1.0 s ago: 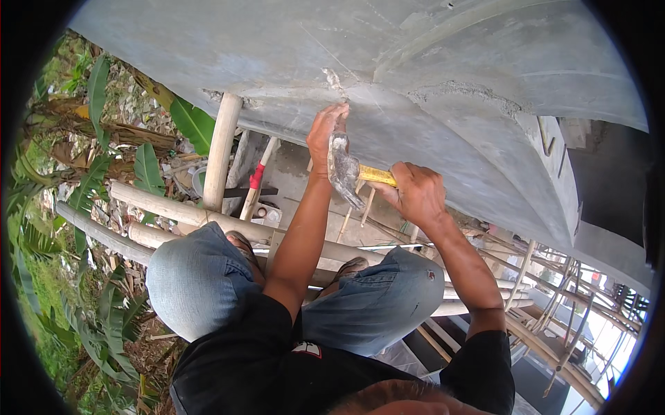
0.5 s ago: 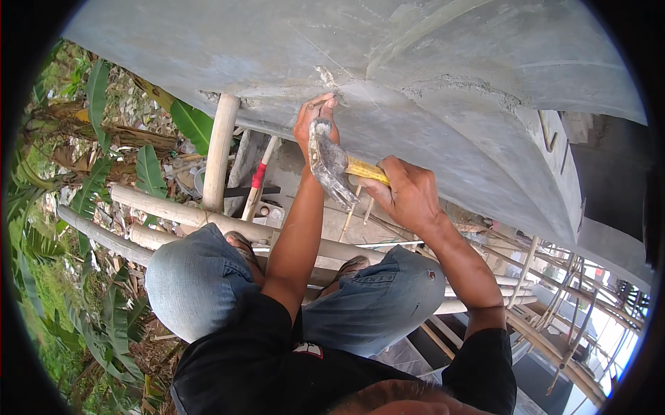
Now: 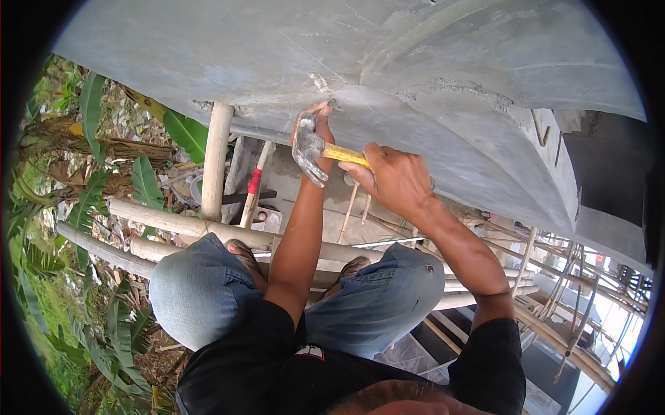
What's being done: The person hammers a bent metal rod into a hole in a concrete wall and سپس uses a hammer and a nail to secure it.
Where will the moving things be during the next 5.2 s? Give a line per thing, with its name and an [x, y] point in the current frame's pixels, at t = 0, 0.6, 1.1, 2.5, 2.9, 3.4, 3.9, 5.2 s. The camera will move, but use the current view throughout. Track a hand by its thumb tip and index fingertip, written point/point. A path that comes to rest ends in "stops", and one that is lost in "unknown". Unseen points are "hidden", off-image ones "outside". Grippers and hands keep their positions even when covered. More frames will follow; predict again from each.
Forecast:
claw hammer with yellow handle: [327, 151] [325, 139] [361, 166] [322, 131] [357, 157] [368, 190] [362, 188] [340, 157]
left hand: [323, 112]/[326, 108] [325, 104]/[322, 100] [320, 112]/[321, 108] [327, 104]/[327, 102] [337, 126]/[336, 114] [339, 124]/[342, 116] [340, 126]/[345, 116] [331, 113]/[329, 108]
right hand: [348, 175]/[375, 167] [342, 165]/[369, 158] [369, 184]/[391, 178] [335, 155]/[364, 153] [366, 174]/[386, 169] [375, 199]/[394, 188] [371, 194]/[392, 182] [355, 166]/[378, 160]

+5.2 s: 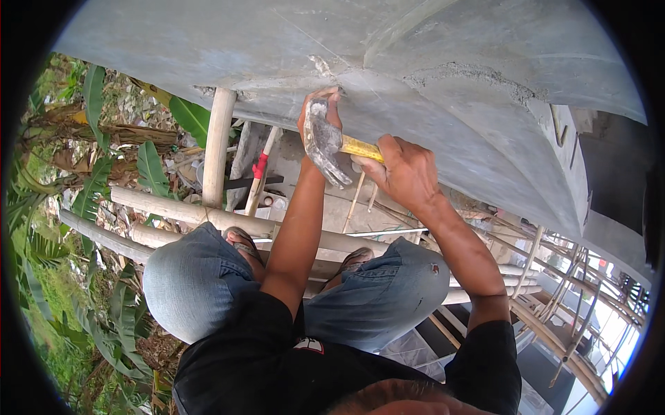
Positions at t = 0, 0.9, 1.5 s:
claw hammer with yellow handle: [345, 145] [332, 146] [347, 164]
small metal nail: [327, 95] [331, 94] [319, 82]
left hand: [337, 99]/[336, 93] [338, 97]/[336, 95] [320, 90]/[314, 86]
right hand: [361, 155]/[386, 150] [350, 164]/[379, 155] [358, 180]/[383, 166]

